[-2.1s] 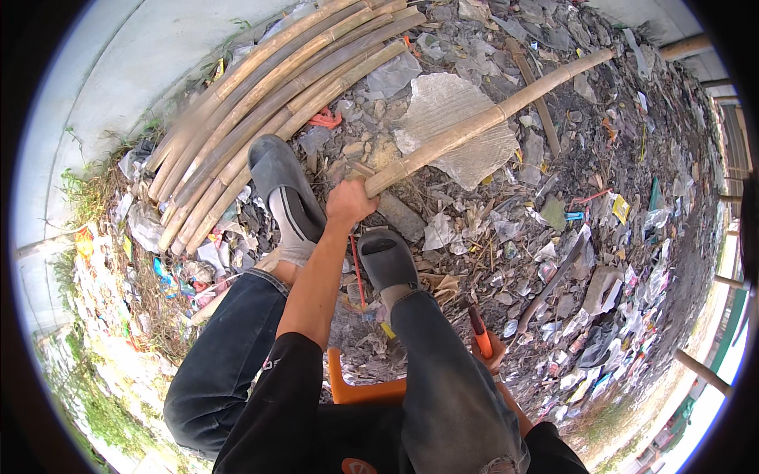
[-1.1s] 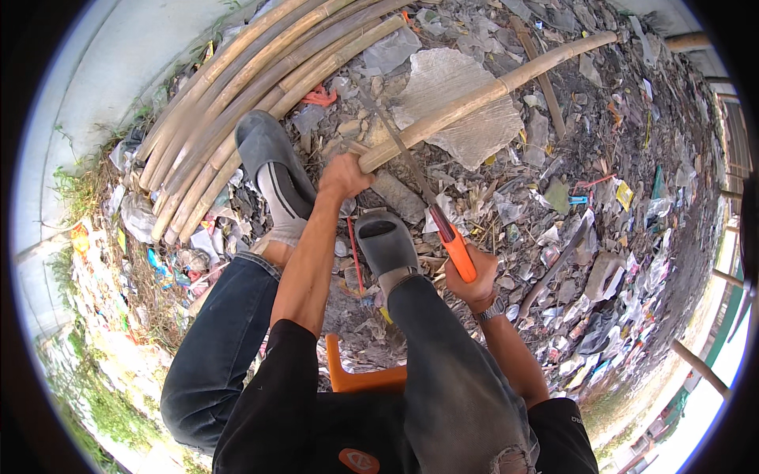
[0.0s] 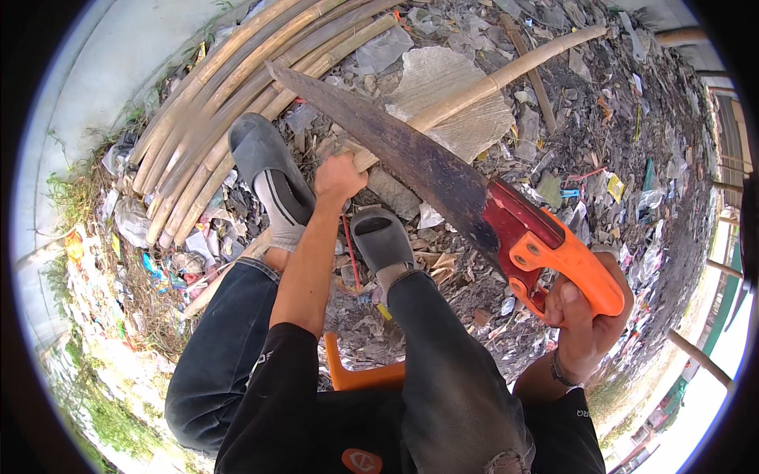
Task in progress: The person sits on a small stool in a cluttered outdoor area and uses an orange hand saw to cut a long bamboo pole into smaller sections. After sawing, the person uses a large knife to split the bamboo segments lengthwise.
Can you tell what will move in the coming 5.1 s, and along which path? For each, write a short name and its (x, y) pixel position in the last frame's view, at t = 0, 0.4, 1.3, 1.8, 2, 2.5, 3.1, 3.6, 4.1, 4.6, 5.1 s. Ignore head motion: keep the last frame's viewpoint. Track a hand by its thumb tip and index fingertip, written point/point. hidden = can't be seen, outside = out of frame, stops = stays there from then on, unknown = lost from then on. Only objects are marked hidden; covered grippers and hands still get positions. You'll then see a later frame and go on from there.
orange-handled hand saw: (480, 207) (451, 200) (446, 208) (422, 168) (426, 164) (433, 204) (525, 163) (494, 231) (518, 217) (487, 219) (487, 219)
pale bamboo pole: (421, 123) (399, 134) (390, 135) (394, 137) (394, 137) (395, 146) (400, 144) (399, 145) (387, 139) (344, 155) (346, 169)
left hand: (362, 174)/(348, 165) (358, 174)/(351, 162) (355, 177)/(349, 164) (360, 172)/(344, 161) (359, 173)/(345, 162) (363, 178)/(349, 166) (365, 180)/(355, 168) (363, 180)/(354, 167) (357, 175)/(333, 161) (293, 199)/(281, 185) (300, 226)/(282, 205)
right hand: (551, 287)/(556, 270) (471, 254)/(483, 250) (462, 234)/(473, 240) (440, 207)/(458, 206) (445, 204)/(465, 204) (446, 248)/(457, 235) (555, 236)/(559, 245) (503, 300)/(511, 304) (492, 270)/(514, 250) (425, 162)/(431, 121) (387, 154)/(377, 138)

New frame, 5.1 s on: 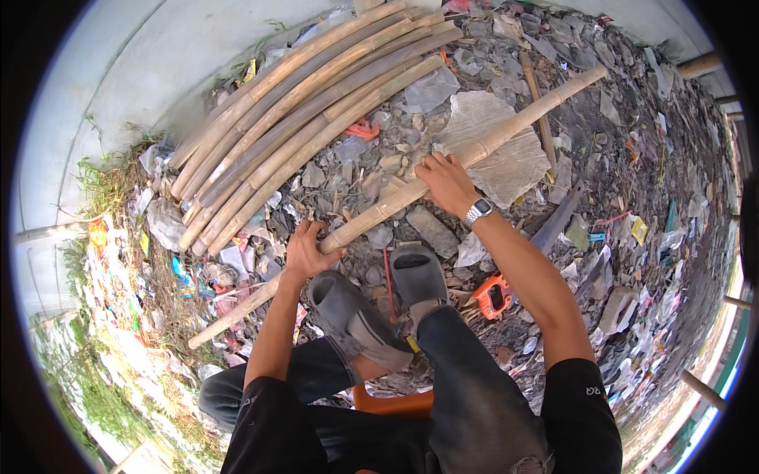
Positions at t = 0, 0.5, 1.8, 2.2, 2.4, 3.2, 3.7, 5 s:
pale bamboo pole: (391, 204) (389, 217) (244, 377) (256, 353) (260, 346) (267, 345) (176, 336) (180, 333)
left hand: (341, 254)/(325, 232) (317, 264)/(309, 248) (159, 381)/(150, 373) (185, 378)/(177, 368) (194, 379)/(185, 368) (187, 380)/(167, 376) (177, 405)/(163, 401) (204, 438)/(189, 430)
right hand: (431, 192)/(423, 176) (452, 205)/(449, 189) (424, 393)/(418, 358) (431, 357)/(424, 314) (430, 361)/(419, 320) (368, 365)/(358, 338) (371, 404)/(342, 378) (346, 387)/(331, 365)

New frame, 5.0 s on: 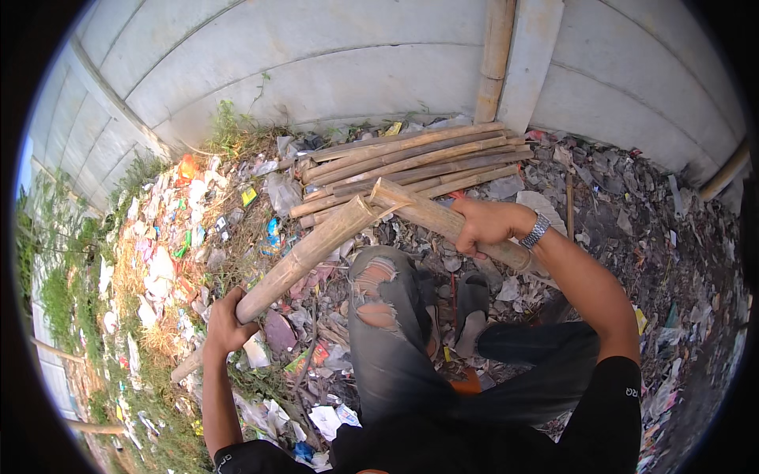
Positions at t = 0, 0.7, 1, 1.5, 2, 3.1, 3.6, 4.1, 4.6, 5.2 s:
pale bamboo pole: (385, 199) (368, 307) (373, 286) (376, 244) (377, 243) (385, 179) (394, 227) (578, 153) (530, 239) (541, 224)
pale bamboo section: hidden hidden hidden hidden hidden hidden hidden (226, 188) (326, 191) (419, 223)
left hand: (253, 326)/(241, 312) (205, 328)/(195, 315) (218, 303)/(212, 289) (225, 262)/(221, 249) (246, 273)/(240, 263) (188, 206)/(182, 198) (230, 249)/(222, 242) (210, 274)/(201, 265) (329, 207)/(311, 188) (416, 216)/(412, 189)
right hand: (466, 255)/(462, 244) (511, 285)/(504, 282) (497, 266)/(494, 262) (486, 245)/(482, 247) (486, 253)/(480, 248) (566, 194)/(563, 179) (571, 218)/(569, 205) (588, 190)/(590, 179) (544, 246)/(542, 236) (495, 236)/(490, 226)

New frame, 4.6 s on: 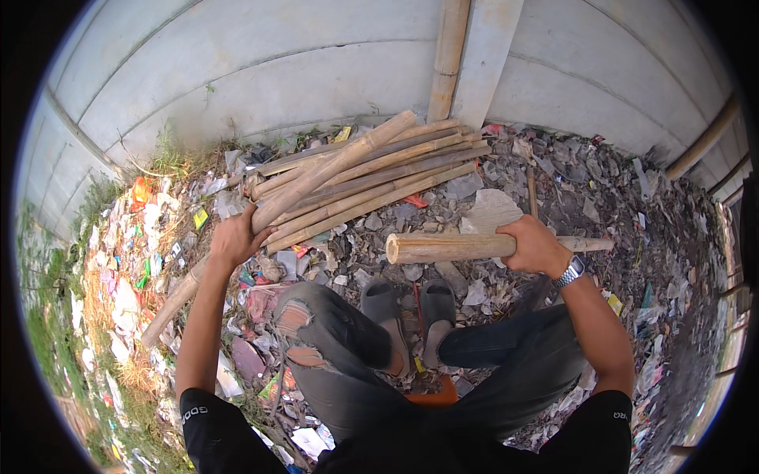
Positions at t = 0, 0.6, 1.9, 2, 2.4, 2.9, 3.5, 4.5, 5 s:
pale bamboo pole: (492, 245) (503, 232) (361, 218) (349, 217) (346, 221) (370, 209) (367, 212) (409, 208) (409, 208)
pale bamboo section: (270, 210) (379, 235) stops
left hand: (273, 230)/(252, 210) (362, 240)/(356, 207) (300, 282)/(291, 265) (290, 281)/(280, 265) (269, 308)/(260, 299) (329, 257)/(321, 244) (305, 260)/(305, 252) (325, 297)/(326, 292) (316, 364)/(315, 361)
right hand: (509, 253)/(505, 243) (453, 248)/(447, 236) (442, 288)/(427, 273) (440, 286)/(426, 271) (435, 282)/(426, 267) (426, 292)/(420, 279) (424, 290)/(413, 278) (419, 280)/(413, 268) (523, 241)/(525, 217)

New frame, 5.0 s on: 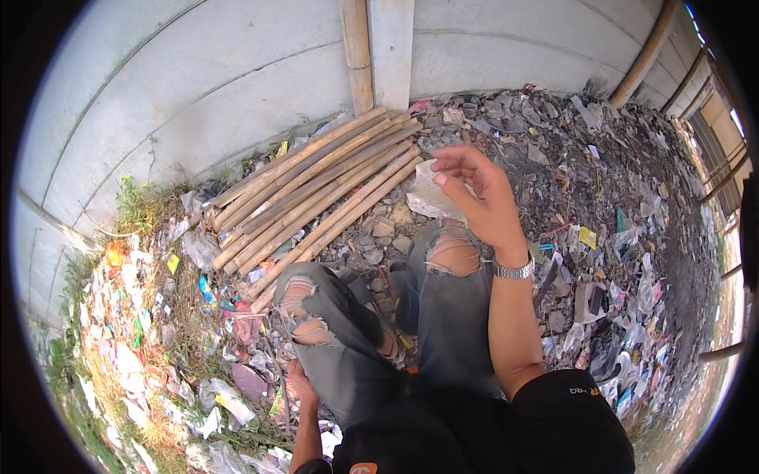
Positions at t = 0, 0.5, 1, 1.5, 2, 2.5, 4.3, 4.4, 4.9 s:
pale bamboo pole: (338, 214) (338, 214) (338, 214) (338, 214) (338, 214) (338, 214) (255, 290) (256, 273) (262, 243)
pale bamboo section: (344, 223) (344, 223) (344, 223) (344, 223) (344, 223) (344, 223) (270, 306) (270, 293) (269, 271)
left hand: (310, 365)/(309, 363) (273, 337)/(272, 335) (238, 337)/(238, 345) (208, 308)/(207, 305) (305, 228)/(300, 222) (321, 195)/(312, 179) (270, 336)/(248, 322) (271, 311)/(252, 296) (309, 226)/(300, 203)
right hand: (440, 185)/(436, 163) (471, 376)/(474, 369) (448, 326)/(442, 315) (461, 343)/(460, 336) (460, 263)/(459, 254) (414, 263)/(412, 257) (421, 287)/(419, 281) stops

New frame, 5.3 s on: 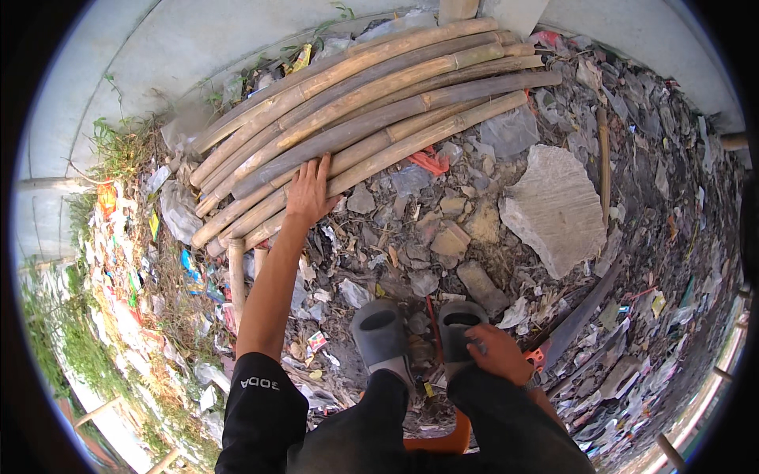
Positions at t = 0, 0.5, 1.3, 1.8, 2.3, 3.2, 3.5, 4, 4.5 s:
thick tan bamboo pole: (379, 160) (387, 159) (393, 161) (390, 163) (109, 165) (271, 377) stops
yellowish bamboo pole: (344, 105) (344, 105) (344, 105) (344, 105) (344, 105) (344, 105) (338, 110) (193, 169) (236, 257)
left hand: (337, 198)/(326, 158) (332, 199)/(321, 161) (333, 200)/(334, 173) (341, 199)/(343, 173) (125, 229)/(92, 191) (253, 208)/(241, 190) (337, 123)/(318, 112) (196, 226)/(183, 221) (230, 310)/(259, 324)

